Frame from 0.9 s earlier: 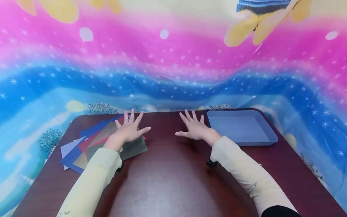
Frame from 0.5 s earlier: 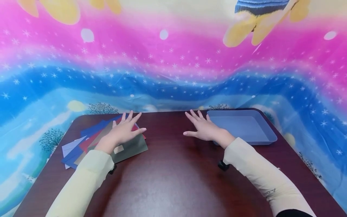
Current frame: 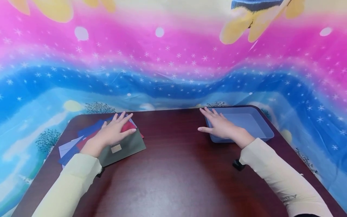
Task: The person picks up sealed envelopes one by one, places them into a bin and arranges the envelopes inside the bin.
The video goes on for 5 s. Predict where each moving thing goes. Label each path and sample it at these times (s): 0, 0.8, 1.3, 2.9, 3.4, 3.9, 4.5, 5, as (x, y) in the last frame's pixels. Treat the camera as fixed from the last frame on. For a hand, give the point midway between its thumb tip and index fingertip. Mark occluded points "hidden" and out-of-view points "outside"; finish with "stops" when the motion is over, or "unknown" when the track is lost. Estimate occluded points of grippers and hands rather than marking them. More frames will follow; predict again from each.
blue plastic bin: (240, 123) (240, 123) (237, 122) (223, 127) (212, 128) (203, 128) (193, 129) (190, 130)
dark green envelope: (118, 148) (118, 148) (118, 148) hidden hidden (115, 145) (116, 133) (117, 130)
left hand: (135, 122) (117, 131) (105, 142) unknown
right hand: (200, 118) (214, 132) (219, 140) (204, 145) (194, 147) (184, 148) (173, 149) (169, 150)

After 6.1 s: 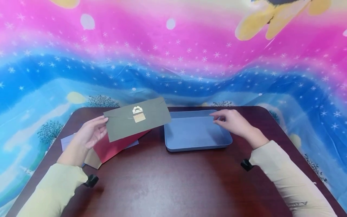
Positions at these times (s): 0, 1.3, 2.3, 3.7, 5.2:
dark green envelope: (138, 119) (177, 124) (193, 124) (196, 131) (196, 131)
left hand: (108, 116) (148, 118) (169, 116) (170, 113) (127, 124)
right hand: (214, 119) (226, 124) stops

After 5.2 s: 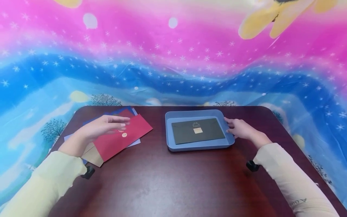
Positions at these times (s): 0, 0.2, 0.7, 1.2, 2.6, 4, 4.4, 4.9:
bright red envelope: (121, 136) (121, 136) (121, 136) (122, 135) (124, 132) (128, 119) (144, 116) (171, 125)
left hand: (129, 123) (123, 126) (115, 141) (107, 144) (106, 133) (100, 112) (115, 110) (145, 115)

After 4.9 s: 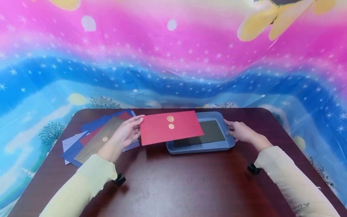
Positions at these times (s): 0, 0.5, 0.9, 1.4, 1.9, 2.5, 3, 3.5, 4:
bright red envelope: (171, 127) (183, 128) (192, 128) (194, 130) (194, 128) (194, 132) stops
left hand: (144, 118) (158, 117) (169, 116) (173, 116) (171, 116) (168, 114) (161, 108) (146, 110) (113, 124)

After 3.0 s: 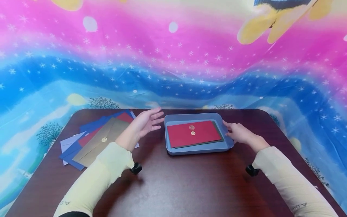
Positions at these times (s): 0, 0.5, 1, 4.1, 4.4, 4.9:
gold envelope: (103, 140) (103, 140) (103, 140) hidden (135, 121) (143, 123)
left hand: (162, 109) (147, 111) (113, 125) unknown

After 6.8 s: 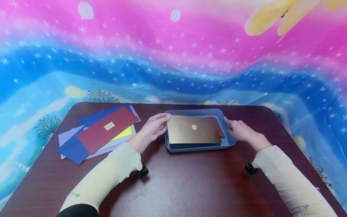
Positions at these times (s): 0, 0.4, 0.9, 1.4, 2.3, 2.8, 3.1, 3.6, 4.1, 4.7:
left hand: (172, 115) (177, 113) (174, 113) (173, 112) (175, 116) (145, 111) (113, 108) (100, 132) (85, 141) (87, 134)

